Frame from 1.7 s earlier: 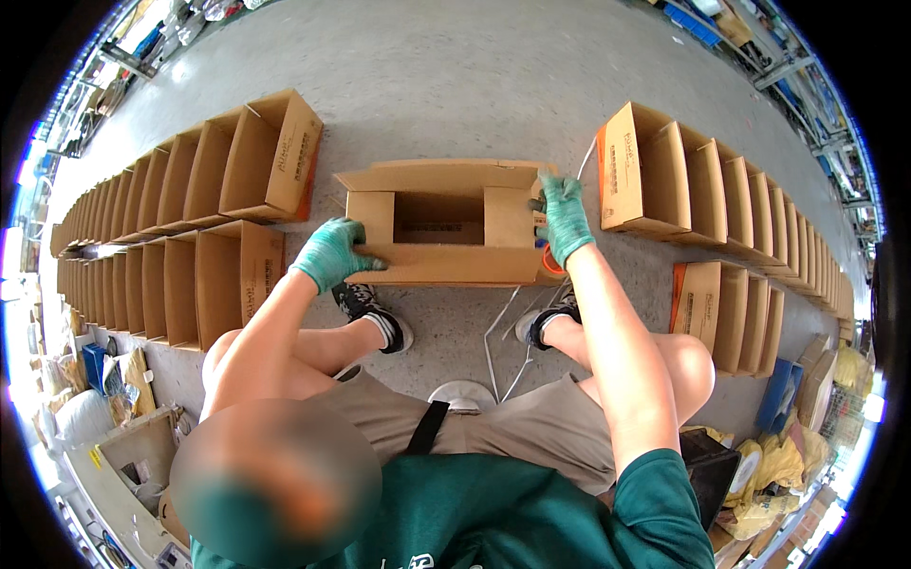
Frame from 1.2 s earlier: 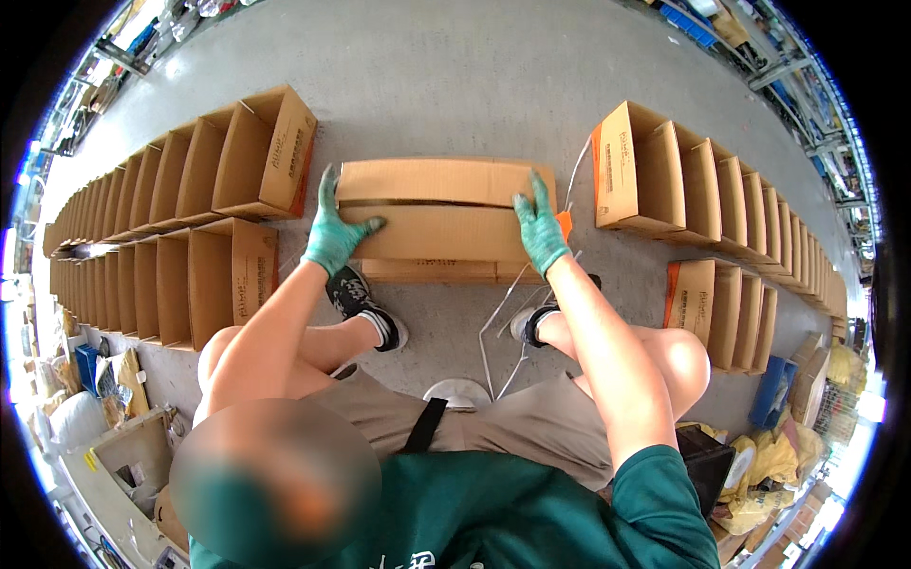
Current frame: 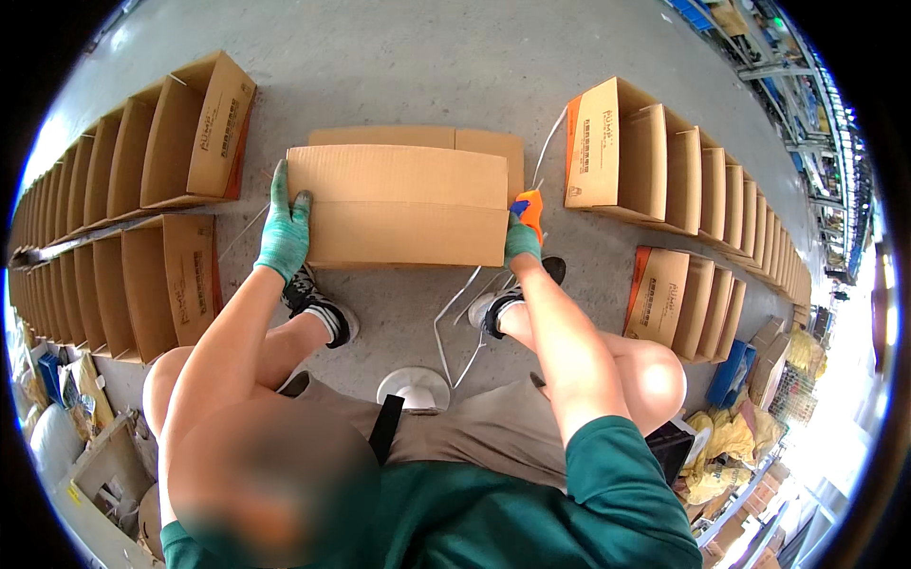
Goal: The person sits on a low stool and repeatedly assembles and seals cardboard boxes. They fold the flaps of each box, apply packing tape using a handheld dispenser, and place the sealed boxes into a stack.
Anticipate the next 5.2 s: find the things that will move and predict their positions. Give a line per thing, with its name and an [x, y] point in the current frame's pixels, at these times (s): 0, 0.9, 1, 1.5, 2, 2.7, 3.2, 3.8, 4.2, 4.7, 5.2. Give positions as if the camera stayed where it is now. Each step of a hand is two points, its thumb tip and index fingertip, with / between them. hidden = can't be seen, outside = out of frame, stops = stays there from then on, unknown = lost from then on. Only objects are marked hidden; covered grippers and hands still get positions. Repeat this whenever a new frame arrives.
brown cardboard box with orange stripe: [399, 205] [365, 214] [365, 214] [365, 214] [365, 214] [370, 202] [372, 203] [401, 203] [391, 205] [376, 203] [388, 205]
orange and blue tape dispenser: [528, 213] [379, 235] [384, 233] [398, 227] [398, 227] [376, 213] [395, 205] [555, 216] [505, 199] [513, 224] [513, 224]
left hand: [305, 197]/[284, 165] [308, 183]/[293, 155] [337, 177]/[337, 186] [383, 177]/[409, 203] [385, 185]/[404, 192] [283, 194]/[289, 199] [301, 181]/[297, 153] [329, 190]/[296, 156] [326, 202]/[284, 160] [322, 194]/[287, 156] [292, 186]/[296, 190]
right hand: [499, 219]/[504, 213] [464, 213]/[461, 183] [467, 215]/[467, 192] [461, 210]/[468, 197] [460, 212]/[470, 205] [421, 209]/[451, 203] [425, 199]/[466, 202] [557, 223]/[582, 223] [499, 206]/[507, 205] [456, 142]/[470, 125] [454, 163]/[472, 136]

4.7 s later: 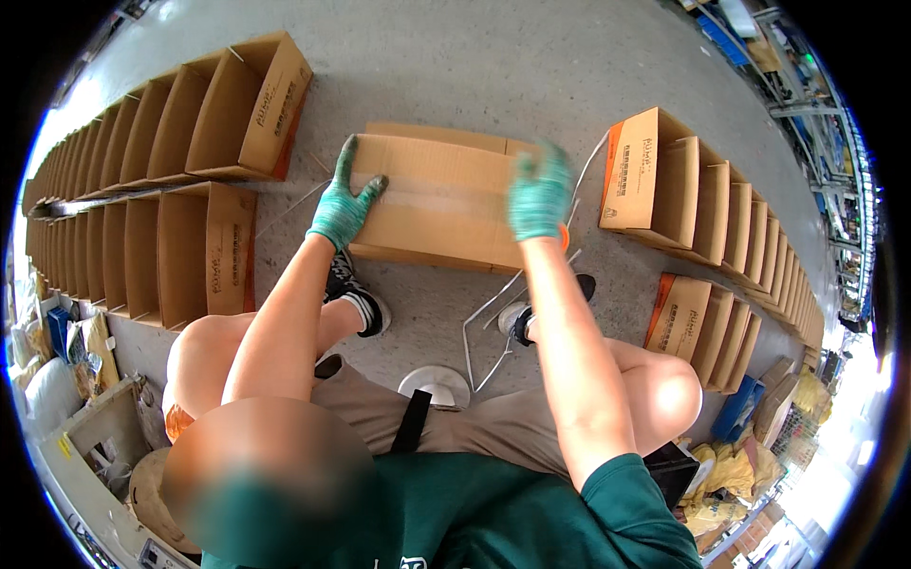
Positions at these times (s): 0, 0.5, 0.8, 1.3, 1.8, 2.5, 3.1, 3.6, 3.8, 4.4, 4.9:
brown cardboard box with orange stripe: [438, 199] [448, 204] [456, 200] [770, 262] [653, 327] [669, 324] [687, 342] [693, 334] stops
brown cardboard box with orange stripe: [455, 135] [455, 135] [455, 135] [455, 135] [455, 135] [455, 135] [501, 209] [468, 195] [470, 190] [421, 156] [446, 205]
orange and blue tape dispenser: [562, 238] [562, 238] [562, 238] [562, 238] [562, 238] [562, 238] [562, 238] [547, 226] [549, 226] [575, 277] [575, 277]
short row of nested cardboard boxes: [705, 331] [705, 331] [705, 331] [705, 331] [705, 331] [728, 354] [738, 354] stops
left hand: [385, 182]/[355, 139] [354, 169]/[354, 175] [324, 145]/[347, 168] [712, 182]/[741, 142] [453, 194]/[461, 183] [404, 225]/[411, 220] [373, 203]/[371, 190] [356, 203]/[351, 194] [364, 201]/[359, 191] [282, 164]/[276, 143] [293, 114]/[268, 113]
right hand: [522, 155]/[536, 140] [515, 174]/[534, 152] [585, 151]/[552, 159] [767, 316]/[760, 303] [651, 387]/[644, 383] [655, 345]/[660, 338] [682, 302]/[681, 292] [535, 265]/[527, 244] [539, 256]/[529, 248] [546, 181]/[550, 153] [553, 204]/[543, 152]

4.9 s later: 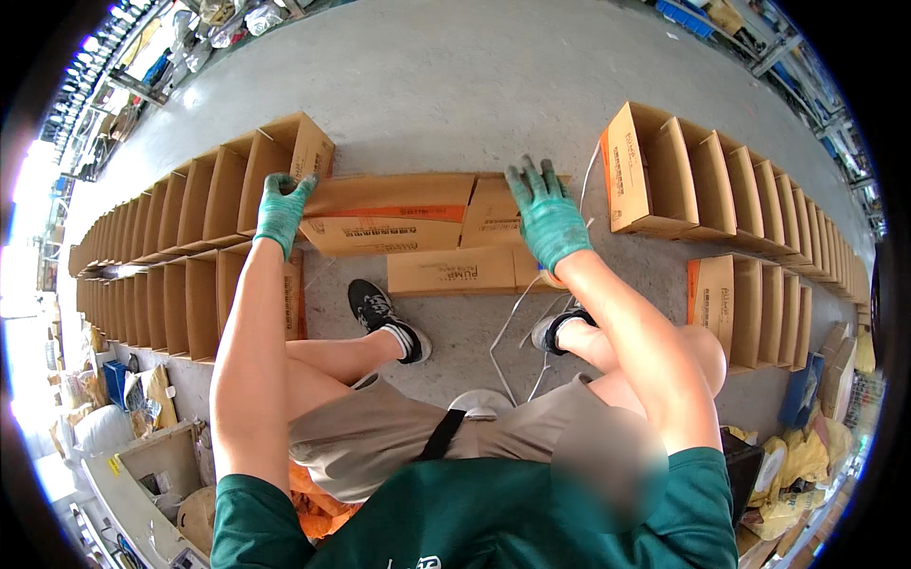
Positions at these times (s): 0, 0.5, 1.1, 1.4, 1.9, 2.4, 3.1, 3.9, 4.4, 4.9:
brown cardboard box with orange stripe: [420, 211] [428, 216] [459, 220] [454, 224] [459, 228] [458, 230] [463, 229] [444, 229] stops
orange and blue tape dispenser: [549, 276] [549, 276] [549, 276] [549, 276] [549, 276] [549, 276] [573, 196] [469, 209] [470, 210] [475, 214]
left hand: [314, 178]/[295, 180] [332, 197]/[324, 202] [405, 236]/[386, 215] [413, 233]/[365, 192] [386, 214]/[364, 196] [381, 225]/[373, 200] [380, 229]/[372, 204] [383, 198]/[375, 188] [440, 198]/[473, 219] [453, 207]/[465, 213]
right hand: [538, 208]/[513, 165] [516, 213]/[503, 199] [530, 236]/[514, 219] [535, 177]/[544, 171] [523, 218]/[527, 188] [548, 197]/[553, 181] [575, 213]/[574, 202] [515, 213]/[519, 208] [511, 211]/[517, 212] [512, 219]/[517, 214]

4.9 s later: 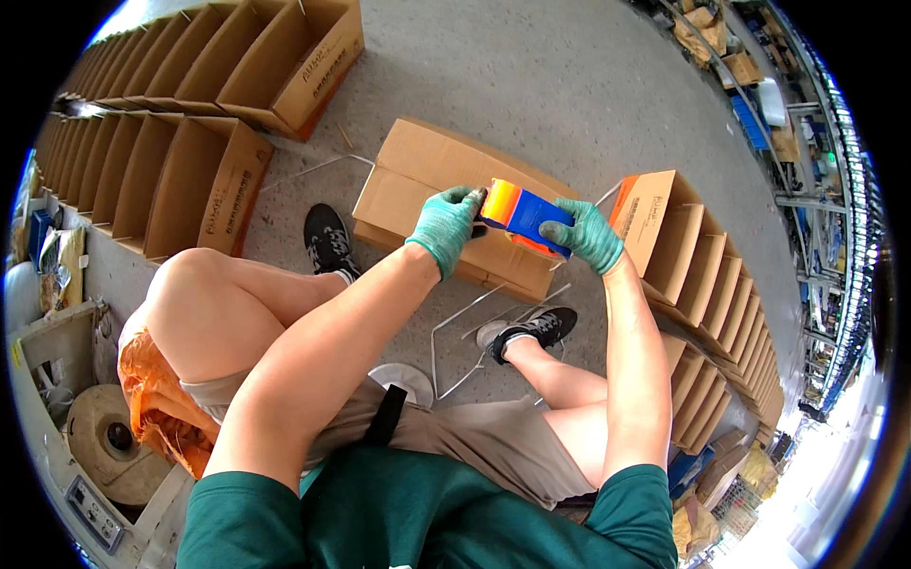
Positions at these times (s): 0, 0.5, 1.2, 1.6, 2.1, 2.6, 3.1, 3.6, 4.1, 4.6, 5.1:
brown cardboard box with orange stripe: [676, 370] [676, 370] [676, 370] [676, 370] [676, 370] [676, 370] [676, 370] [676, 370] [676, 370] [676, 370] [696, 411]
brown cardboard box with orange stripe: [458, 199] [458, 199] [458, 195] [474, 207] [479, 207] [464, 205] [457, 202] [568, 129] [694, 306] [626, 359] [635, 369]
orange and blue tape dispenser: [524, 218] [499, 206] [513, 211] [616, 275] [565, 242] [559, 247] [554, 251] stops
left hand: [484, 185]/[489, 195] [340, 144]/[349, 153] [395, 151]/[405, 131] [411, 164]/[398, 129] [417, 177]/[400, 129] [415, 186]/[391, 134] [390, 153]/[378, 136] [370, 58]/[415, 79] [689, 184]/[695, 156] [454, 184]/[454, 176] [413, 189]/[413, 182]
right hand: [541, 232]/[540, 224] [510, 215]/[528, 218] [522, 221]/[543, 228] [619, 283]/[635, 287] [554, 239]/[556, 229] [575, 194]/[588, 186] [532, 193]/[555, 177] [730, 199]/[691, 180] [691, 412]/[688, 397] [603, 408]/[606, 410] [621, 387]/[623, 385]

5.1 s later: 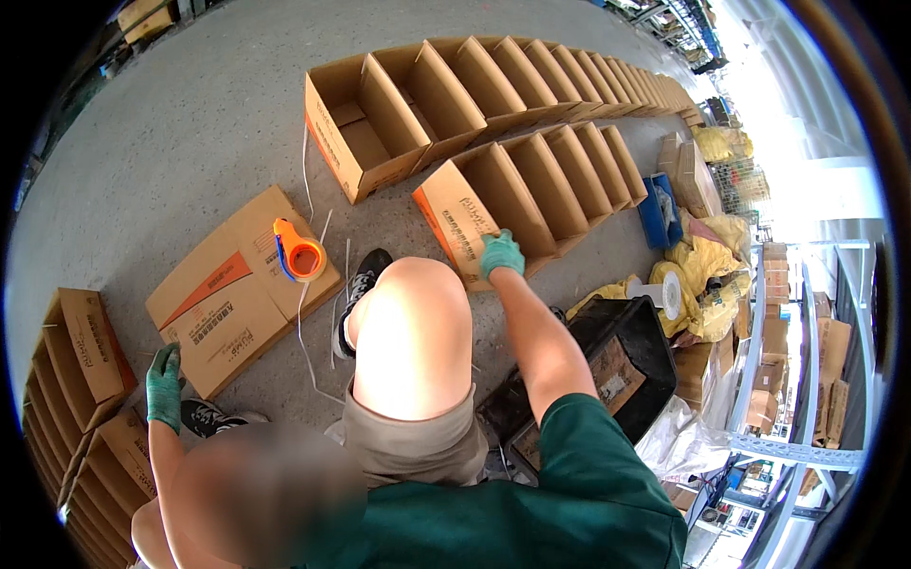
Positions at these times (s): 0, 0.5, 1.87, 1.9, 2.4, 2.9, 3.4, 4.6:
brown cardboard box with orange stripe: [545, 192] [538, 174] [559, 177] stops
brown cardboard box with orange stripe: [487, 216] [509, 196] [496, 203] stops
brown cardboard box with orange stripe: [242, 292] [242, 292] [170, 298] [170, 301] [167, 327] [179, 333] [193, 299] [200, 300]
orange and blue tape dispenser: [298, 252] [298, 252] [293, 278] stops
short row of nested cardboard boxes: [601, 169] [591, 148] [607, 160] stops
left hand: [175, 352]/[177, 344] [172, 352]/[173, 347] [104, 376]/[93, 361] [105, 378]/[94, 362] [73, 359]/[64, 358] [102, 369]/[106, 378] [168, 381]/[162, 367] [163, 332]/[128, 332]
right hand: [490, 243]/[493, 238] [512, 217]/[511, 208] [284, 257]/[286, 246] [269, 247]/[269, 234] [253, 254]/[209, 229] [248, 303]/[229, 297] [264, 254]/[230, 257] [271, 262]/[251, 225]

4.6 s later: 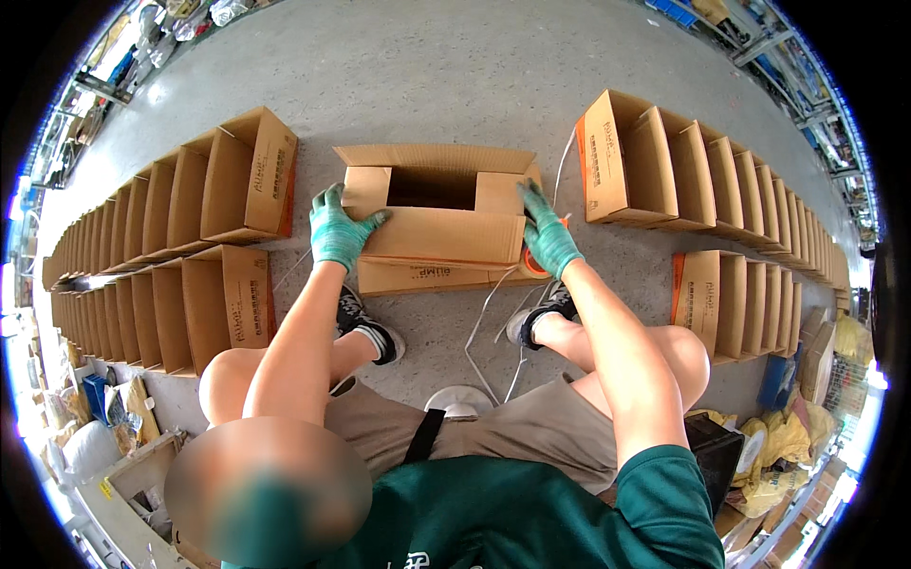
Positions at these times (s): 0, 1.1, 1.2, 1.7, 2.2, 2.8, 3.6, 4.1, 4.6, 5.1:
brown cardboard box with orange stripe: [434, 211] [436, 222] [441, 221] [440, 224] [430, 221] [418, 222] [418, 222] [428, 220] [429, 220] [442, 221]
orange and blue tape dispenser: [537, 256] [537, 256] [537, 256] [555, 212] [408, 213] [434, 217] [417, 213] [410, 215] [422, 210] [565, 215]
left hand: [386, 212]/[346, 187] [364, 214]/[344, 187] [366, 212]/[347, 186] [363, 216]/[344, 189] [366, 212]/[346, 187] [406, 202]/[440, 226] [378, 208]/[382, 216] [342, 225]/[349, 230] [362, 209]/[365, 191] [376, 214]/[359, 191]
right hand: [522, 226]/[524, 186] [542, 198]/[544, 190] [550, 218]/[553, 215] [552, 221]/[556, 212] [463, 197]/[464, 184] [501, 208]/[504, 211] [479, 211]/[492, 210] [463, 212]/[485, 206] [474, 211]/[501, 209] [595, 223]/[616, 217]

